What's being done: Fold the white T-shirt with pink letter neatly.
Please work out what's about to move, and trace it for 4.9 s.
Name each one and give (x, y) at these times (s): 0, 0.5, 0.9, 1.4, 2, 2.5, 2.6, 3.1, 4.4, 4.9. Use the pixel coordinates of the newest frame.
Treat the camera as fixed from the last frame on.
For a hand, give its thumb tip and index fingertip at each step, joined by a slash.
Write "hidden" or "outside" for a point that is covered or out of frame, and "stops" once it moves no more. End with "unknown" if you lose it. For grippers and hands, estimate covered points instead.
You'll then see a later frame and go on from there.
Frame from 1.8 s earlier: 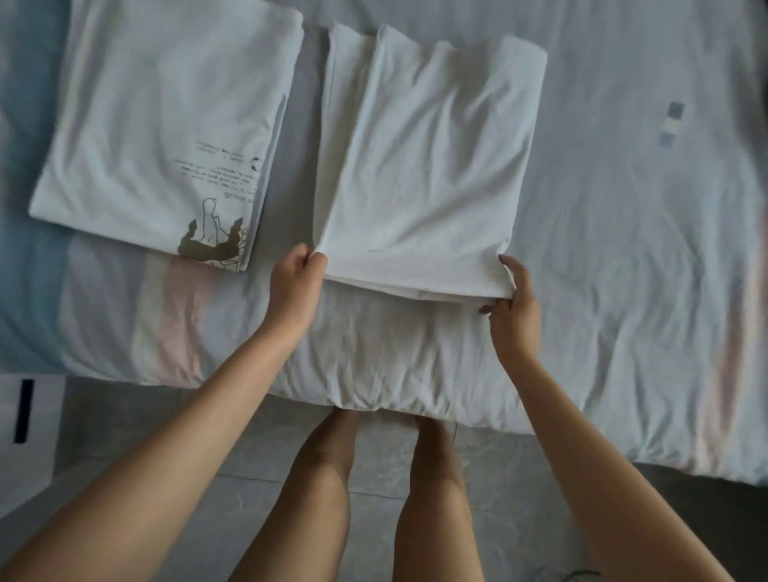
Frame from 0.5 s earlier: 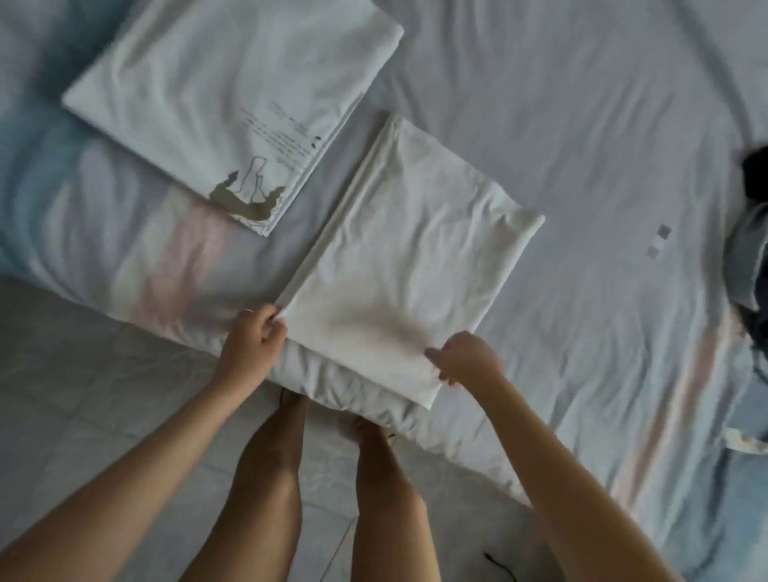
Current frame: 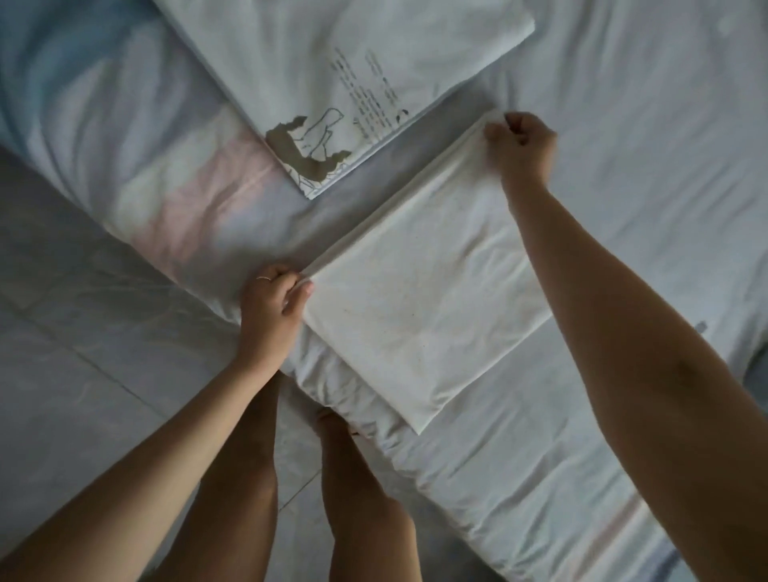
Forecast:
folded plain white T-shirt: (438, 270) (433, 266) (447, 256) (448, 260) (448, 260) (448, 260) (448, 260) (455, 275) (349, 12) (348, 15)
left hand: (309, 278)/(303, 296) (301, 273)/(292, 289) (367, 295)/(363, 259) (378, 290)/(367, 237) (434, 378)/(459, 329) (408, 351)/(428, 308) (363, 316)/(371, 266) (345, 289)/(340, 291) outside outside
right hand: (486, 131)/(490, 130) (482, 116)/(486, 131) (385, 296)/(364, 261) (411, 265)/(409, 217) (471, 315)/(475, 275) (449, 345)/(461, 307) (437, 380)/(455, 345) (454, 363)/(468, 346) (359, 103)/(363, 111) (329, 140)/(336, 155)

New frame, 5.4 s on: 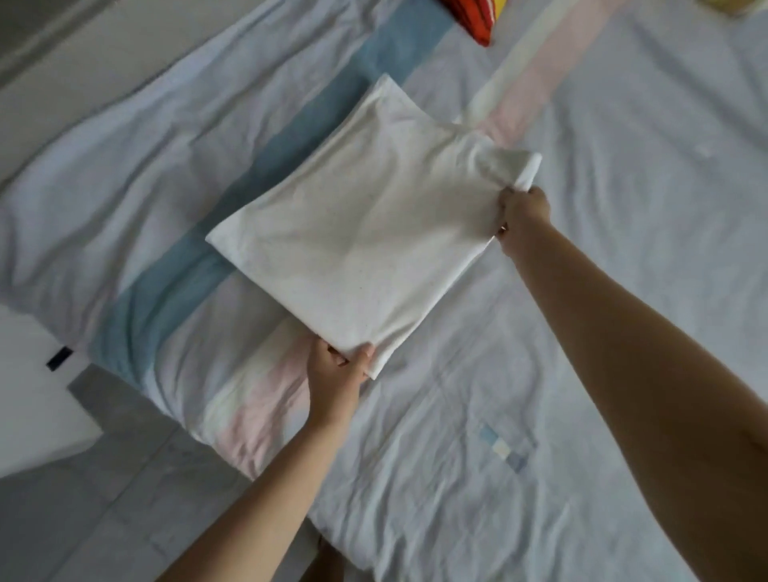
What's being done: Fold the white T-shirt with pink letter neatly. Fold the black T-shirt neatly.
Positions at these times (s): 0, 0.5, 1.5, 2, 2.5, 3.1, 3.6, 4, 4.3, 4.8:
left hand: (367, 348)/(348, 338) (338, 258)/(307, 216) (325, 242)/(291, 201) (641, 571)/(598, 471) outside outside unknown
right hand: (499, 205)/(500, 192) (351, 272)/(329, 237) (504, 260)/(534, 225) outside outside outside unknown

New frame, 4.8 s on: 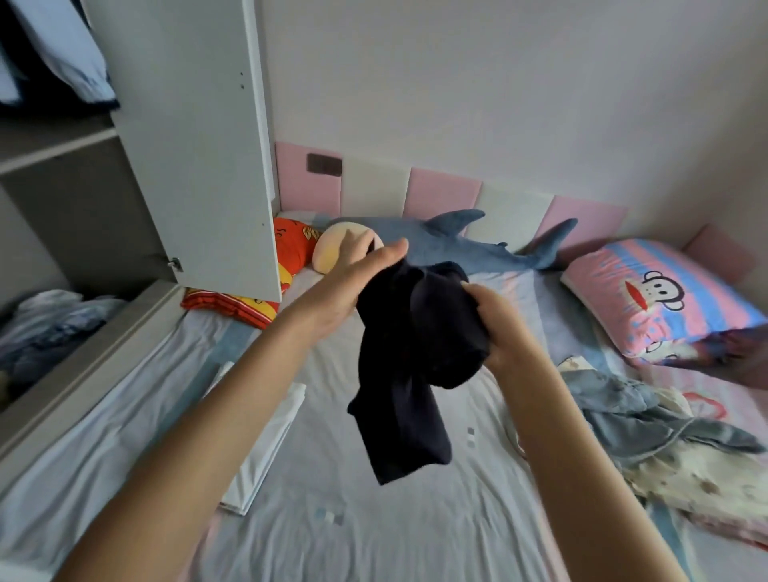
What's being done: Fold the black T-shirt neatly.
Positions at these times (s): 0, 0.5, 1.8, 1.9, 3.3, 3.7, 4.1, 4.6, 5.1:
black T-shirt: (410, 354) (458, 403) (542, 367) (541, 367) (578, 419) (574, 401) (497, 440) (501, 366) (423, 510)
left hand: (414, 237)/(388, 232) (548, 231)/(534, 246) (478, 372)/(471, 355) (467, 366)/(472, 352) (504, 407)/(513, 390) (432, 340)/(427, 336) (430, 371)/(434, 355) (388, 351)/(414, 351) outside
right hand: (460, 288)/(446, 294) (533, 313)/(523, 240) (744, 232)/(718, 228) (739, 242)/(716, 231) outside outside (632, 415)/(641, 405) (631, 408)/(632, 400) outside

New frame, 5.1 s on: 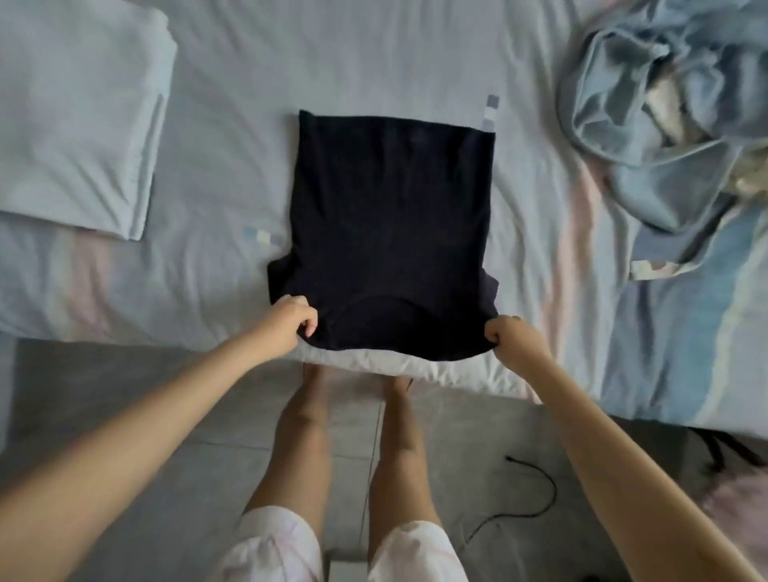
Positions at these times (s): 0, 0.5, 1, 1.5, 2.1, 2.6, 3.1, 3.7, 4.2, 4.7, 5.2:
black T-shirt: (390, 234) (389, 241) (390, 233) (389, 235) (389, 231) (391, 228) (393, 227) (390, 211) stops
left hand: (280, 331)/(308, 338) (319, 149)/(302, 117) (363, 131)/(369, 104) (372, 134)/(364, 119) (369, 104)/(361, 101) (323, 104)/(319, 96) (302, 106)/(296, 84) (360, 229)/(360, 189) (338, 327)/(349, 293) (316, 320)/(332, 317) (370, 334)/(381, 327)
right hand: (512, 345)/(499, 343) (469, 150)/(483, 144) (429, 135)/(433, 110) (427, 140)/(455, 126) (459, 131)/(485, 116) (500, 124)/(512, 113) (401, 147)/(411, 113) (421, 251)/(428, 215) (487, 287)/(489, 291) (510, 283)/(517, 278) (526, 298)/(508, 267)

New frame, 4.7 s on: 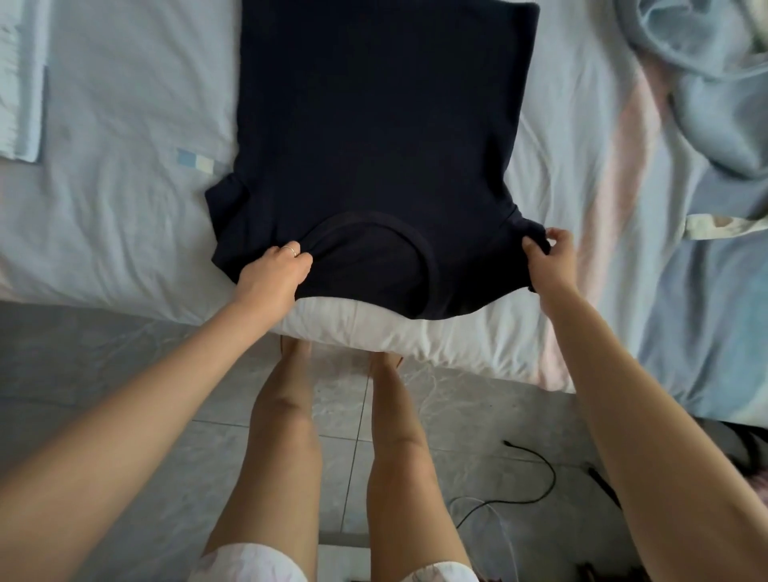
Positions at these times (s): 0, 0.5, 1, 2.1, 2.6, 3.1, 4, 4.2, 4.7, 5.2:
black T-shirt: (378, 144) (375, 136) (375, 140) (368, 164) (367, 161) (367, 161) (374, 132) (365, 131) (369, 122) (376, 121)
left hand: (274, 278)/(295, 275) (344, 298)/(360, 291) (429, 214)/(435, 220) (419, 265)/(405, 226) (455, 285)/(413, 217) (453, 299)/(407, 206) (230, 210)/(218, 183) (252, 199)/(235, 202) (210, 192)/(194, 189) (245, 175)/(269, 148)
right hand: (529, 238)/(538, 232) (551, 257)/(529, 216) (477, 196)/(461, 155) (433, 250)/(414, 233) (450, 253)/(435, 201) (421, 234)/(417, 194) (342, 273)/(349, 235) (298, 239)/(284, 202) (252, 218)/(259, 198) (317, 223)/(343, 207)

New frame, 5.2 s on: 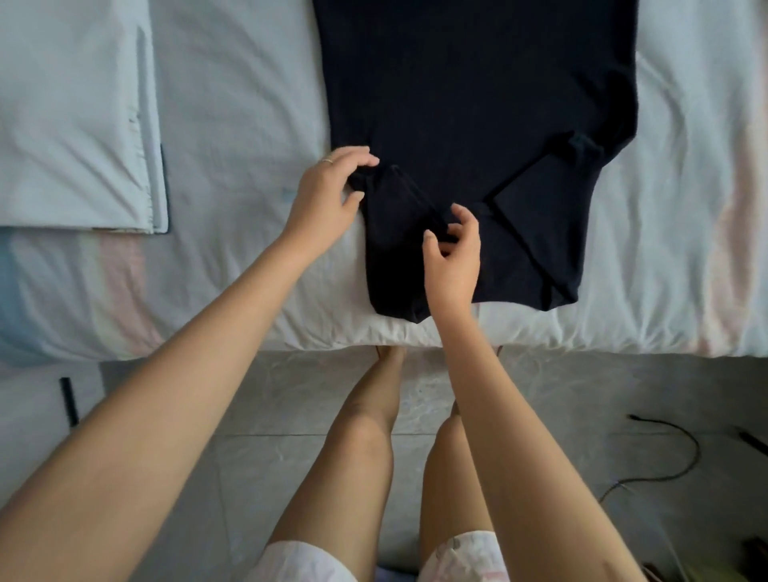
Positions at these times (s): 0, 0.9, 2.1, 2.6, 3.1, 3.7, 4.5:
black T-shirt: (478, 108) (481, 115) (476, 132) (474, 144) (472, 201) (462, 184) (464, 182)
left hand: (352, 197)/(371, 165) (403, 165)/(401, 162) (386, 320)/(409, 258) (383, 284)/(406, 272) (369, 240)/(380, 227) (360, 126)/(343, 119) (355, 224)/(342, 237)
right hand: (432, 228)/(453, 206) (447, 220)/(455, 232) (507, 319)/(503, 261) (577, 284)/(535, 274) (596, 240)/(582, 225) (583, 100)/(588, 97) (595, 212)/(600, 170)

